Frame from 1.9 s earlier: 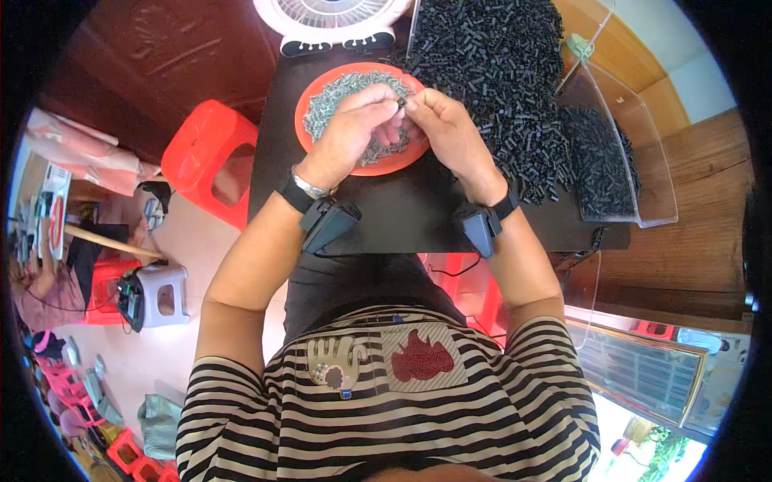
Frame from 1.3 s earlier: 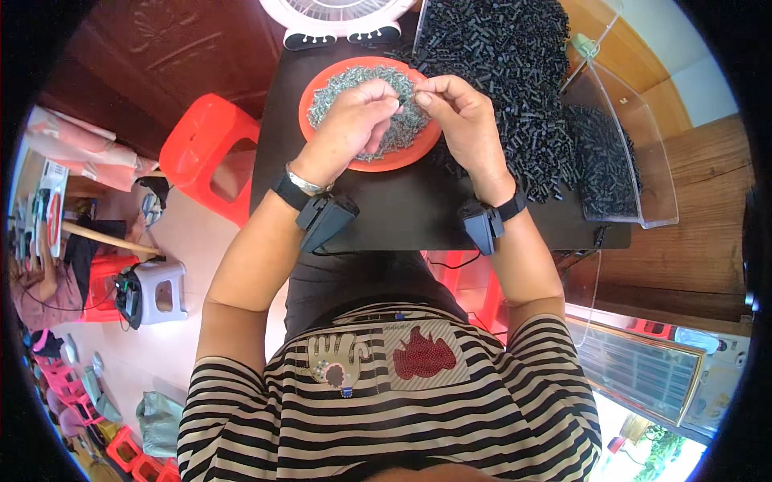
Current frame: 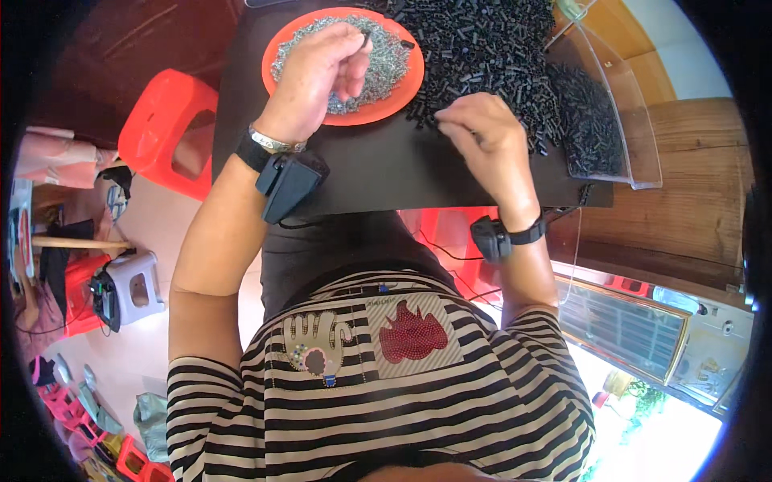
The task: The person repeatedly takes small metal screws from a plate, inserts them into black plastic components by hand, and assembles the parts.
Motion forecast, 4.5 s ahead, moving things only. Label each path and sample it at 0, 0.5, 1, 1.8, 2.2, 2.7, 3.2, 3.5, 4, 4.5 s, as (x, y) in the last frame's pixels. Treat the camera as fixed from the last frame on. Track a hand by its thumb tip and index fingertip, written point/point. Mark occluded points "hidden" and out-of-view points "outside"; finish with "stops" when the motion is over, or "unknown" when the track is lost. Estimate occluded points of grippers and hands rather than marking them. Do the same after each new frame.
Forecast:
small black plastic part: (365, 36) (367, 40) (365, 40) (363, 41) (363, 38) (357, 38) (397, 143) (422, 171) (428, 167) (423, 164)
small black plastic part: (408, 45) (408, 45) (408, 45) (410, 39) (445, 52) (498, 151) (499, 150) (484, 149) (451, 149) (436, 154)
left hand: (357, 34)/(365, 51) (362, 39)/(369, 56) (359, 37)/(367, 54) (357, 36)/(363, 56) (358, 36)/(367, 55) (348, 35)/(358, 51) (393, 138)/(396, 149) (420, 168)/(416, 182) (426, 164)/(424, 177) (420, 162)/(421, 175)
right hand: (454, 124)/(449, 114) (441, 130)/(427, 121) (444, 109)/(437, 102) (423, 39)/(420, 35) (453, 52)/(445, 45) (501, 158)/(503, 149) (497, 159)/(505, 152) (491, 146)/(492, 139) (457, 144)/(449, 137) (440, 153)/(436, 142)

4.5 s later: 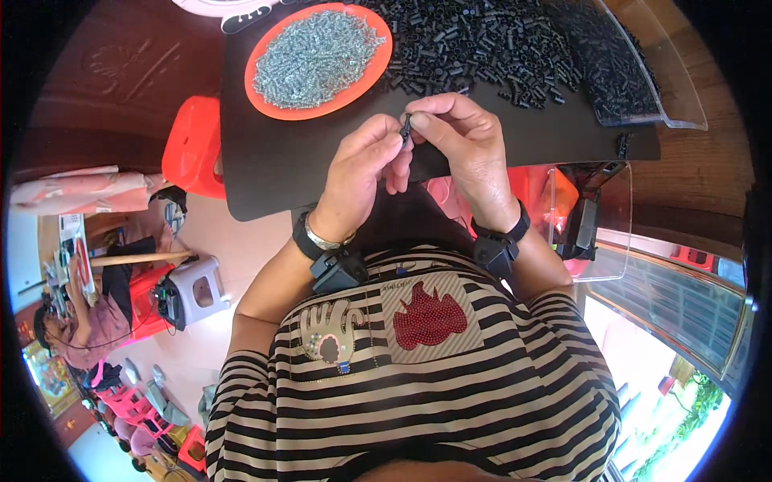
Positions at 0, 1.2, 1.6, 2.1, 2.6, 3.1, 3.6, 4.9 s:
small black plastic part: (404, 135) (392, 148) (396, 147) (394, 153) (388, 156) (395, 137) hidden hidden
small black plastic part: (408, 122) (401, 135) (405, 134) (403, 143) (392, 151) (397, 127) hidden hidden
left hand: (397, 134)/(408, 147) (385, 137)/(395, 158) (387, 136)/(400, 156) (384, 140)/(393, 160) (382, 144)/(388, 165) (385, 130)/(396, 141) stops
right hand: (418, 120)/(411, 110) (411, 136)/(402, 125) (417, 137)/(411, 127) (415, 144)/(412, 137) (409, 150)/(400, 145) (393, 153)/(394, 115) (392, 153)/(391, 120) (481, 85)/(479, 73)

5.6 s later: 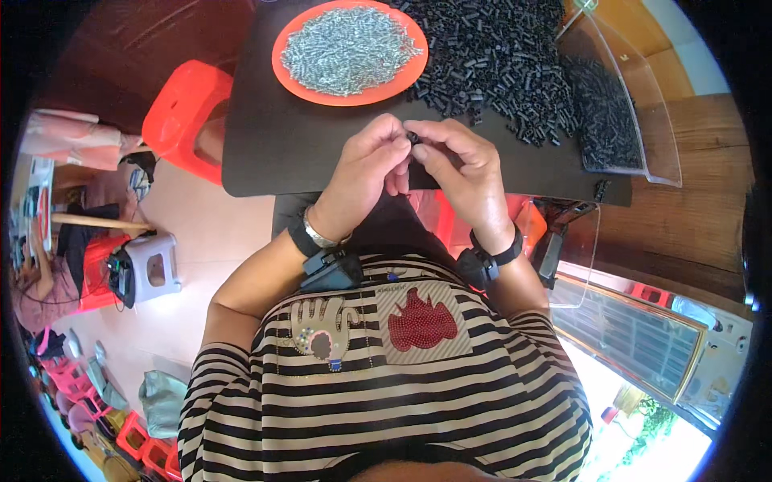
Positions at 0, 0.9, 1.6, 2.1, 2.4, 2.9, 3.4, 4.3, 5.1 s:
small black plastic part: (413, 137) (336, 128) (345, 129) (347, 131) (333, 99) (342, 75) (350, 54) hidden hidden
left hand: (406, 138)/(405, 151) (323, 128)/(339, 140) (333, 127)/(348, 140) (336, 129)/(349, 141) (323, 101)/(339, 110) (372, 65)/(367, 65) (346, 46)/(352, 59) (363, 61)/(363, 63) (368, 66)/(364, 66)
right hand: (421, 149)/(414, 128) (356, 101)/(355, 88) (373, 54)/(382, 54) (374, 57)/(379, 55) (376, 49)/(375, 46) (371, 44)/(372, 44) (378, 38)/(377, 31) (371, 46)/(368, 43) (372, 50)/(370, 47)

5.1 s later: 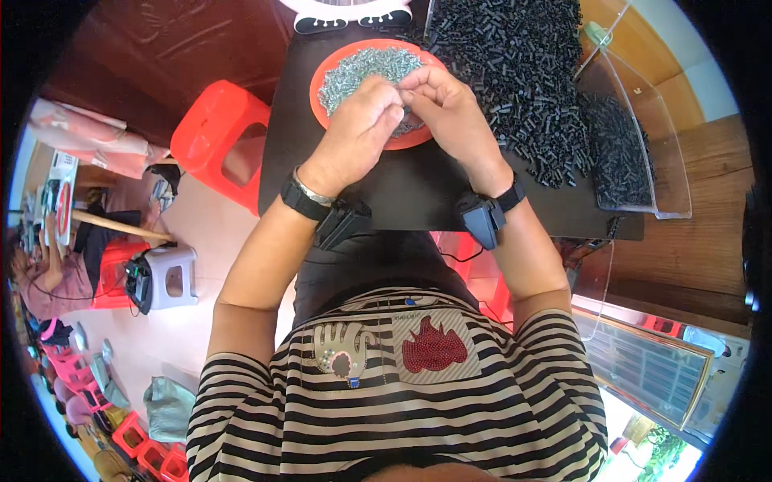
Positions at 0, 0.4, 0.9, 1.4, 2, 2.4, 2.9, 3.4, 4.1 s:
small black plastic part: hidden (400, 105) (380, 96) (391, 101) (391, 102) (390, 102) (384, 96) (377, 89) (386, 80)
left hand: (402, 111)/(398, 109) (393, 102)/(394, 111) (373, 91)/(381, 100) (385, 100)/(386, 112) (385, 100)/(388, 112) (383, 98)/(387, 111) (382, 94)/(388, 106) (374, 89)/(385, 97) (378, 80)/(391, 93)
right hand: (405, 93)/(403, 90) (401, 99)/(398, 93) (409, 91)/(411, 77) (406, 98)/(409, 87) (408, 97)/(408, 91) (404, 100)/(405, 90) (391, 111)/(393, 89) (410, 108)/(412, 87) (558, 185)/(562, 183)

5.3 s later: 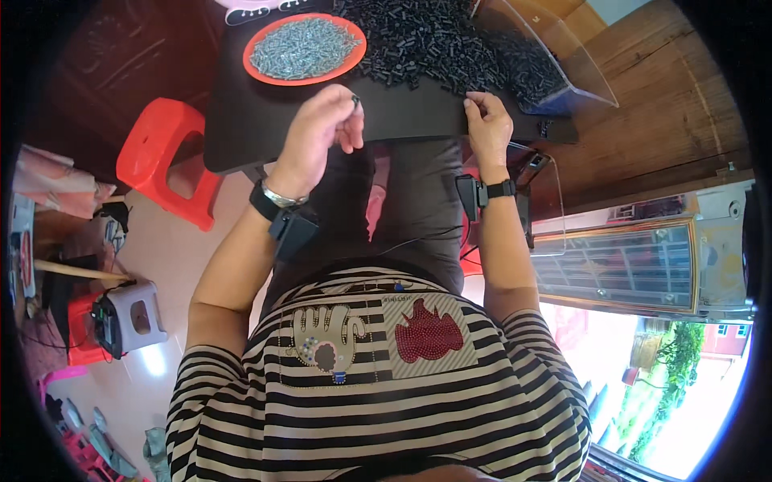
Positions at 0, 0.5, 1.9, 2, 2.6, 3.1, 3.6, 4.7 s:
small black plastic part: (355, 101) (388, 103) (397, 106) (397, 107) (398, 113) (397, 119) (390, 99) hidden
small black plastic part: hidden hidden (409, 102) (407, 103) (405, 107) (402, 110) (395, 90) hidden
left hand: (346, 98)/(355, 111) (382, 100)/(387, 112) (393, 102)/(394, 120) (393, 102)/(394, 121) (394, 109)/(395, 125) (397, 110)/(392, 127) (383, 95)/(391, 108) (382, 99)/(385, 109)
right hand: (470, 103)/(471, 99) (468, 100)/(467, 92) (418, 103)/(409, 96) (417, 102)/(408, 96) (413, 103)/(403, 102) (412, 105)/(403, 104) (400, 115)/(403, 85) (392, 111)/(395, 95)

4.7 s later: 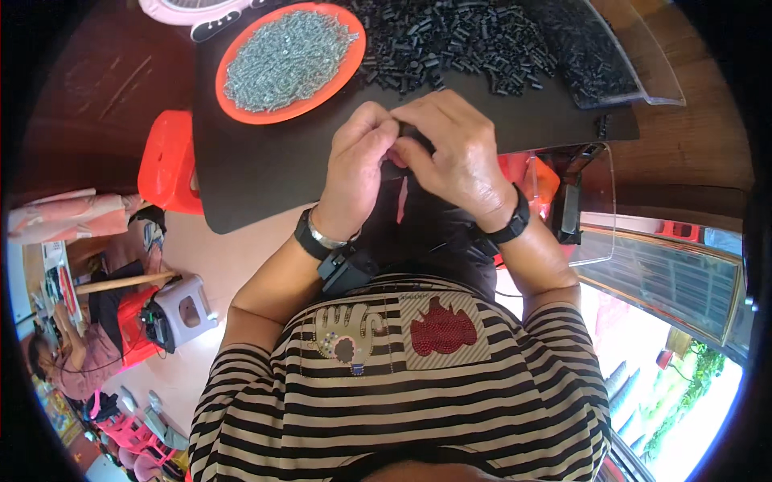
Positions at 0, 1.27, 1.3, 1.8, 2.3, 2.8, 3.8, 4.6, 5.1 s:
small black plastic part: hidden hidden hidden hidden hidden (436, 75) (415, 123) (337, 127) (336, 128)
left hand: (388, 124)/(395, 136) (389, 128)/(399, 136) (389, 128)/(398, 137) (396, 129)/(407, 139) (399, 129)/(407, 143) (400, 130)/(410, 145) (398, 126)/(413, 142) (330, 132)/(349, 145) (326, 134)/(345, 144)
right hand: (405, 137)/(405, 119) (498, 93)/(500, 87) (497, 93)/(499, 87) (495, 92)/(499, 87) (461, 85)/(463, 76) (439, 81)/(444, 68) (426, 121)/(413, 111) (348, 90)/(345, 83) (360, 34)/(365, 33)

